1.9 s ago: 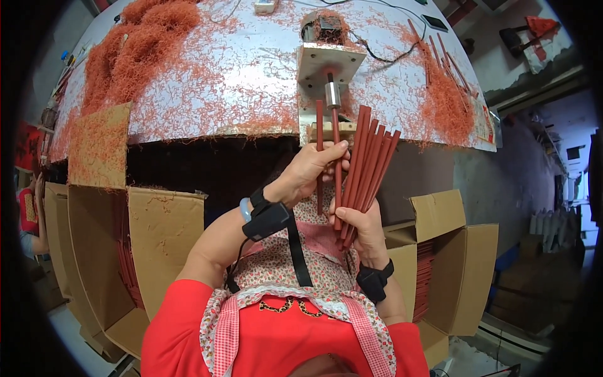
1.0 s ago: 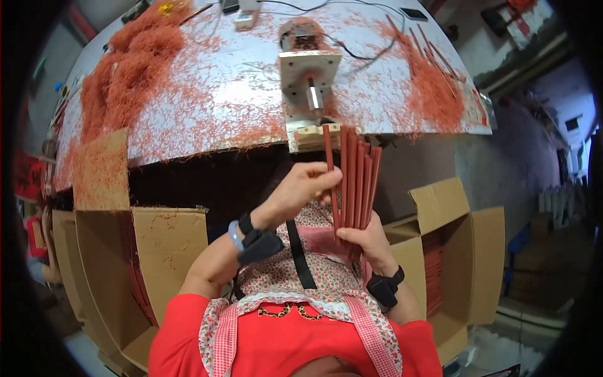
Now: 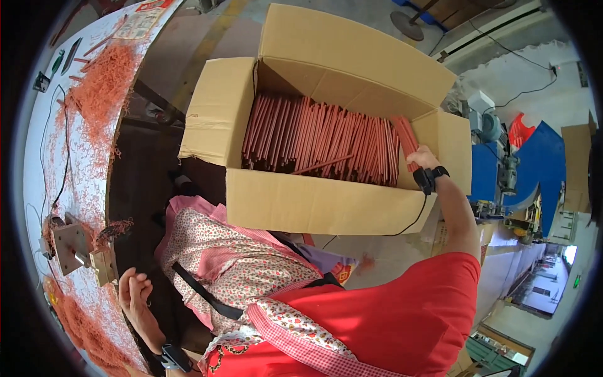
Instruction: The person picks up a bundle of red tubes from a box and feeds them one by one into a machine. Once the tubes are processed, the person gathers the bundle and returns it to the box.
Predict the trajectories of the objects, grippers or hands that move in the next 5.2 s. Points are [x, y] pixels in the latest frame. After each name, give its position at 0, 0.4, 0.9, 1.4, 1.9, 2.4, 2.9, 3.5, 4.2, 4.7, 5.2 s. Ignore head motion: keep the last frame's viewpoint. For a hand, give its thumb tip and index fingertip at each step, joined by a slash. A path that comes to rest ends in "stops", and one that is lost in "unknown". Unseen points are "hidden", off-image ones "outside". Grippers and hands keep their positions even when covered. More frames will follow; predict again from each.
bundle of red tubes: [409, 143] [396, 146] hidden hidden hidden hidden hidden hidden hidden hidden hidden
bundle of red tubes: hidden hidden hidden hidden hidden [266, 353] [266, 355] outside [142, 312] [166, 311] [149, 307]
left hand: [131, 278]/[133, 270] [142, 283]/[144, 275] [137, 300]/[139, 293] outside outside [268, 350]/[262, 357] [271, 357]/[265, 353] outside [125, 298]/[119, 291] [150, 301]/[150, 287] [140, 300]/[140, 290]
right hand: [406, 161]/[411, 155] [385, 155]/[402, 154] [345, 156]/[348, 149] [342, 101]/[338, 94] [188, 116]/[184, 101] [166, 169]/[160, 158] [179, 187]/[174, 178] [108, 298]/[97, 292] [155, 289]/[155, 282] [127, 272]/[131, 274] [124, 272]/[127, 276]

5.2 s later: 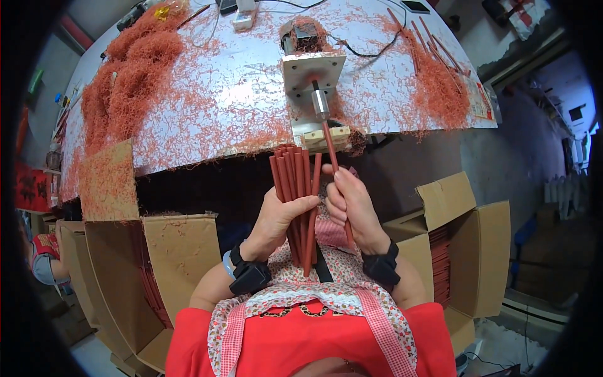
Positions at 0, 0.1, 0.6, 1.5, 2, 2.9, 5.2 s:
bundle of red tubes: [298, 205] [298, 201] [303, 207] [312, 188] [306, 189] [299, 214] [331, 181]
left hand: [314, 198]/[311, 188] [315, 191]/[311, 181] [316, 196]/[315, 187] [323, 170]/[320, 162] [320, 177]/[315, 166] [313, 210]/[313, 204] [327, 164]/[330, 162]
right hand: [338, 173]/[323, 171] [336, 166]/[321, 164] [331, 178]/[323, 170] [332, 189]/[328, 179] [333, 182]/[328, 175] [335, 192]/[332, 181] [330, 199]/[333, 177]

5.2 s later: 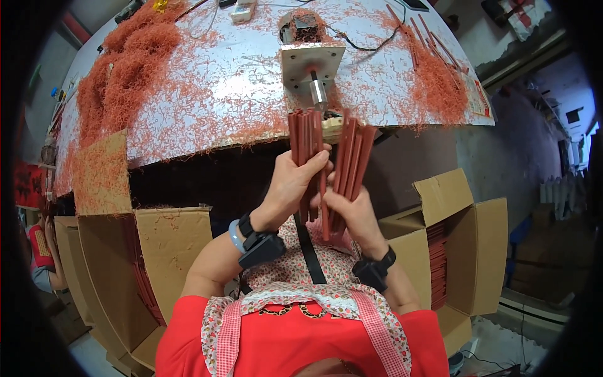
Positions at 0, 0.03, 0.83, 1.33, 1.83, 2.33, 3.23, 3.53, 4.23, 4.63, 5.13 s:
bundle of red tubes: [328, 172] [328, 171] [330, 167] [338, 167] [340, 168] [345, 169] [331, 173] [350, 172] [354, 183] [338, 177] [358, 174]
left hand: [324, 154]/[327, 153] [327, 154]/[329, 153] [327, 143]/[332, 147] [336, 150]/[340, 154] [331, 150]/[334, 155] [333, 148]/[338, 155] [332, 143]/[338, 153] [335, 145]/[341, 157] [336, 153]/[342, 162] [335, 135]/[343, 150] [331, 139]/[340, 151]
right hand: [327, 190]/[330, 168] [329, 191]/[331, 170] [332, 188]/[332, 172] [335, 194]/[338, 173] [333, 195]/[334, 178] [335, 202]/[336, 180] [325, 207]/[331, 179] [335, 206]/[340, 178] [339, 214]/[340, 192] [325, 212]/[328, 191] [338, 209]/[338, 187]

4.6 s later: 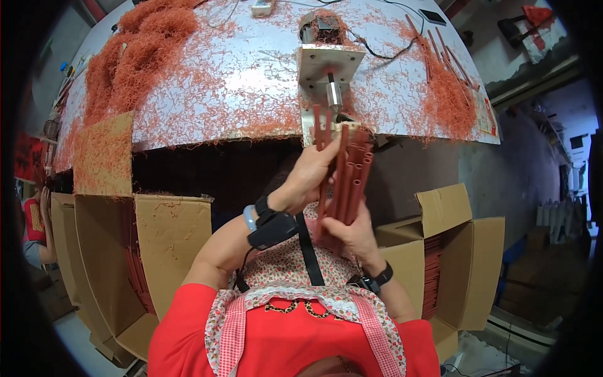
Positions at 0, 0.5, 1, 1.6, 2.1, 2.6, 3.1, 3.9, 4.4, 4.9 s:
bundle of red tubes: [346, 183] [365, 181] [363, 188] [368, 192] [329, 230] [303, 186] [296, 220] [310, 172] [311, 218] [316, 174]
left hand: [347, 141]/[352, 157] [343, 144]/[350, 158] [340, 146]/[354, 156] [337, 152]/[344, 156] [320, 261]/[326, 249] [327, 171]/[326, 155] [307, 212]/[310, 199] [329, 168]/[325, 158] [322, 214]/[323, 203] [333, 172]/[331, 160]
right hand: [329, 216]/[334, 195] [343, 214]/[344, 193] [337, 224]/[343, 199] [353, 228]/[358, 200] [334, 224]/[326, 201] [321, 201]/[320, 182] [339, 172]/[326, 172] [331, 193]/[327, 182] [337, 195]/[328, 183] [338, 195]/[332, 180]

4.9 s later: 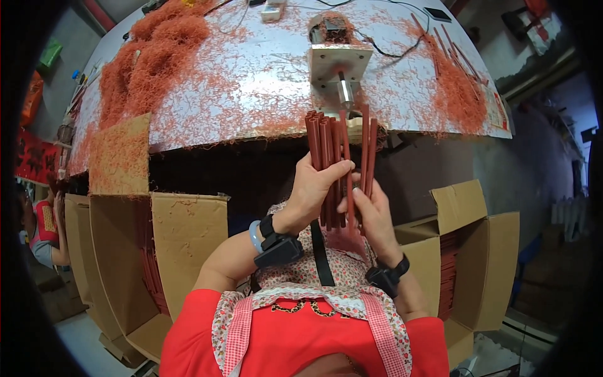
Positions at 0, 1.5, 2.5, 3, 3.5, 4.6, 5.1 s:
bundle of red tubes: [332, 170] [334, 175] [338, 197] [330, 181] [356, 170] [362, 167] [369, 181]
left hand: [349, 166]/[346, 155] [348, 171]/[350, 164] [347, 197]/[351, 192] [340, 175]/[342, 167] [356, 168]/[358, 166] [359, 157]/[363, 162] [359, 164]/[362, 169]
right hand: [354, 189]/[348, 176] [356, 185]/[353, 174] [356, 186]/[359, 167] [356, 186]/[354, 173] [359, 193]/[359, 177] [359, 196]/[358, 181] [357, 208]/[358, 190]

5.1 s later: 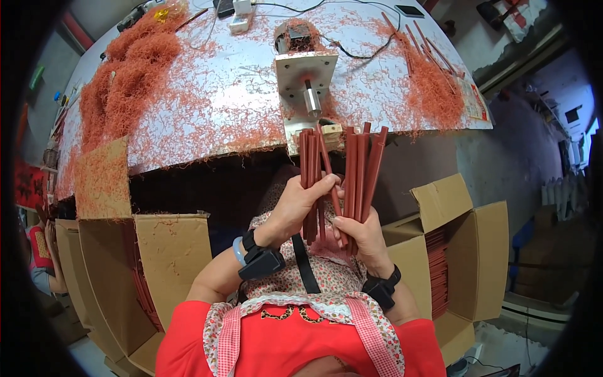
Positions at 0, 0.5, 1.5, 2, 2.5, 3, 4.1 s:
bundle of red tubes: [343, 187] [339, 186] [340, 179] [347, 174] [350, 175] [336, 188] [355, 177]
left hand: [331, 171]/[335, 176] [326, 166]/[327, 165] [318, 154]/[323, 162] [325, 149]/[332, 158] [330, 149]/[338, 157] [328, 152]/[340, 164] [331, 152]/[337, 166]

